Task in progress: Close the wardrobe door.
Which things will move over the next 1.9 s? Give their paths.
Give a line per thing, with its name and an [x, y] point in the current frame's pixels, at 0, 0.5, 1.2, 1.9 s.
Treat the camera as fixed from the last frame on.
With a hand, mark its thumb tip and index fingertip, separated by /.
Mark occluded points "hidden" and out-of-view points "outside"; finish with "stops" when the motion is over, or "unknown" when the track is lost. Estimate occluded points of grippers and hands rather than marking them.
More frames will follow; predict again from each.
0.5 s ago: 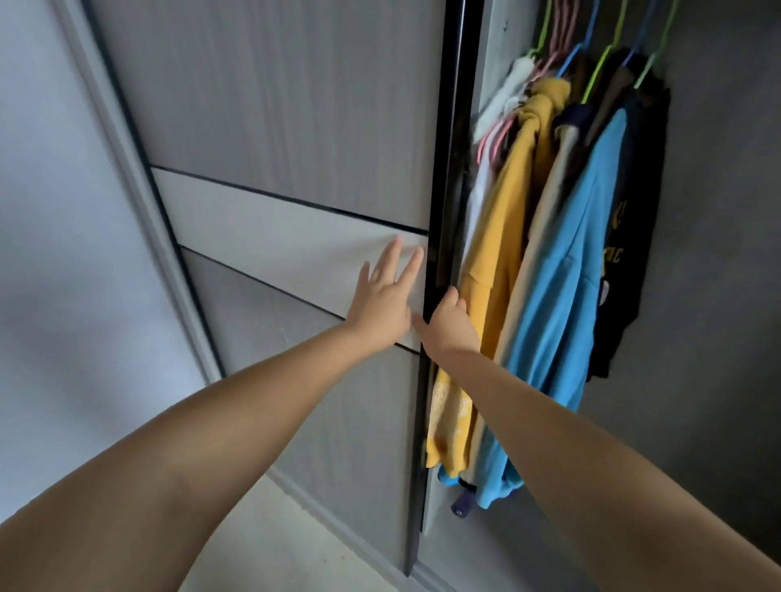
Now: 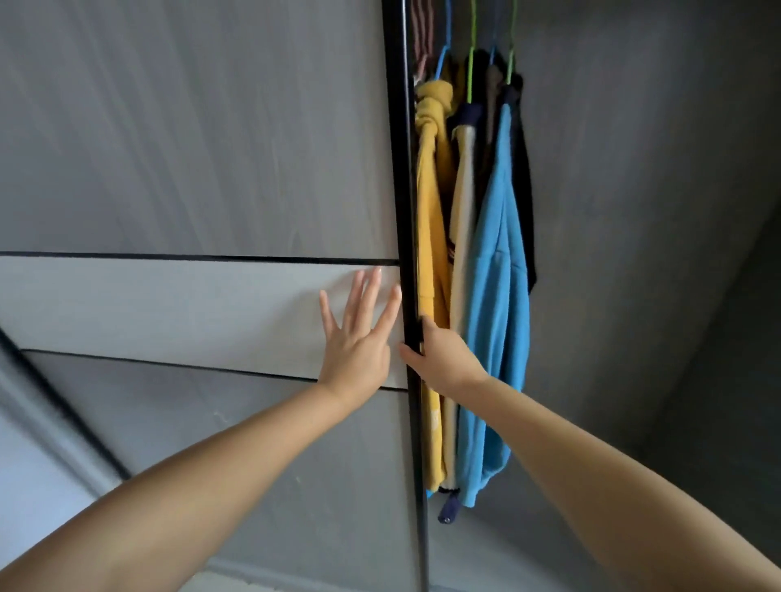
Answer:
gray sliding wardrobe door with white stripe: [207, 312] [308, 322] [441, 315] [609, 325]
left hand: [368, 342]/[390, 285] [456, 366]/[501, 308] [589, 323]/[666, 238] outside
right hand: [399, 340]/[416, 320] [541, 353]/[562, 345] [724, 286]/outside outside

